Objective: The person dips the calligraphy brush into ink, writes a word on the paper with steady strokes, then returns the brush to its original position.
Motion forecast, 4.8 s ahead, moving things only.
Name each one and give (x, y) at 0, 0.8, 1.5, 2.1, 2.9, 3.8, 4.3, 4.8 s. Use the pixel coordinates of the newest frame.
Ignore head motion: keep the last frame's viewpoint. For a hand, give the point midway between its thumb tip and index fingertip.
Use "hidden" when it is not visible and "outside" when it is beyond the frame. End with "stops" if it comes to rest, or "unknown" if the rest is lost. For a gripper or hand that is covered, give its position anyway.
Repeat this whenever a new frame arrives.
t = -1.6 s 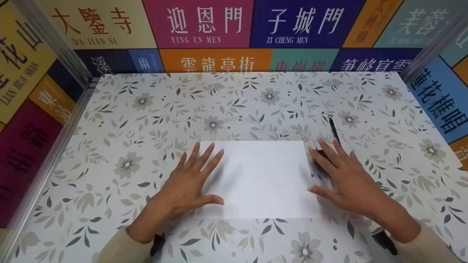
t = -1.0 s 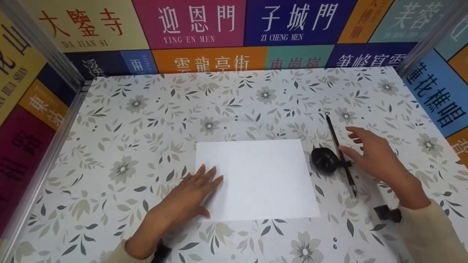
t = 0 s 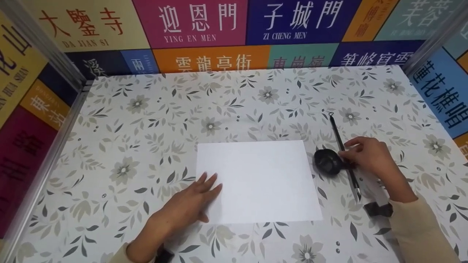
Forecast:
black calligraphy brush: (345, 159) (379, 130) (367, 124) (373, 125) (269, 116) (237, 120) stops
right hand: (345, 146) (379, 126) (361, 130) (366, 126) (268, 115) (238, 119) (237, 120) (235, 123)

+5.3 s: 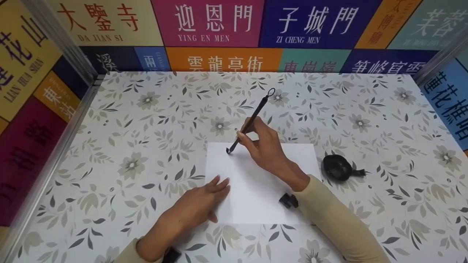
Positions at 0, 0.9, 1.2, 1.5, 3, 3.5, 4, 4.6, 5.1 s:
black calligraphy brush: (249, 124) (245, 128) (254, 121) (252, 122) (246, 127) (246, 127) (248, 126) (252, 122) (256, 118)
right hand: (245, 128) (242, 133) (249, 124) (248, 124) (245, 132) (246, 132) (248, 129) (251, 124) (254, 119)

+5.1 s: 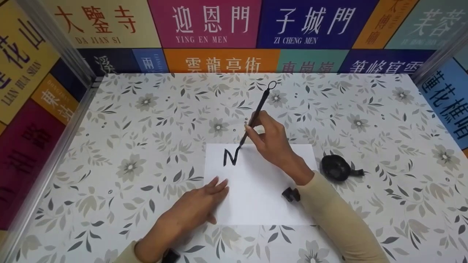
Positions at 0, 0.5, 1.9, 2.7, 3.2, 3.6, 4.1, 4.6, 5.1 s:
black calligraphy brush: (254, 119) (272, 122) (266, 121) (264, 124) (263, 125) (264, 124) (268, 120) (272, 117) (288, 112)
right hand: (252, 120) (267, 122) (262, 124) (262, 128) (262, 130) (263, 129) (267, 124) (271, 119) (284, 116)

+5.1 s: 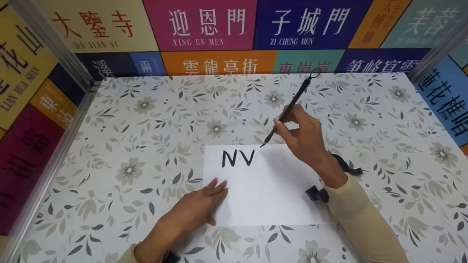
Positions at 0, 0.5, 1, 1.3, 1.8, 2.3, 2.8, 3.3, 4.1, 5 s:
black calligraphy brush: (285, 113) (288, 118) (285, 119) (284, 120) (281, 122) (280, 124) (279, 125) (277, 127) (293, 115) (288, 119)
right hand: (281, 116) (283, 120) (281, 121) (280, 122) (278, 125) (277, 127) (276, 130) (276, 132) (289, 119) (285, 123)

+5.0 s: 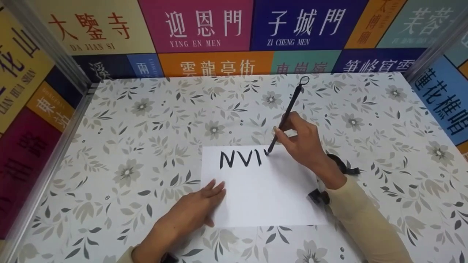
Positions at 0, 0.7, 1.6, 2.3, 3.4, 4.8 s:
black calligraphy brush: (284, 120) (281, 123) (287, 119) (287, 119) (280, 126) (306, 120)
right hand: (282, 124) (280, 128) (285, 122) (285, 124) (280, 130) (300, 124)

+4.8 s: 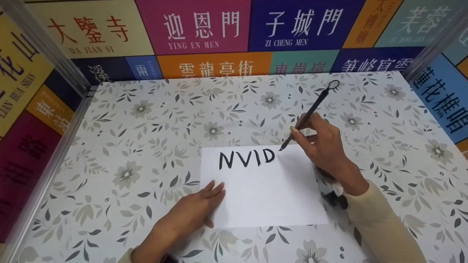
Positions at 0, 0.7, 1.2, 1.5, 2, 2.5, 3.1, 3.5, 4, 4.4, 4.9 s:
black calligraphy brush: (304, 120) (308, 121) (304, 123) (302, 124) (301, 126) (300, 127) (298, 129) (315, 120) (314, 119) (311, 121) (309, 122)
right hand: (298, 124) (303, 124) (300, 125) (299, 127) (297, 130) (296, 132) (297, 134) (309, 127) (311, 123) (308, 125) (305, 127)

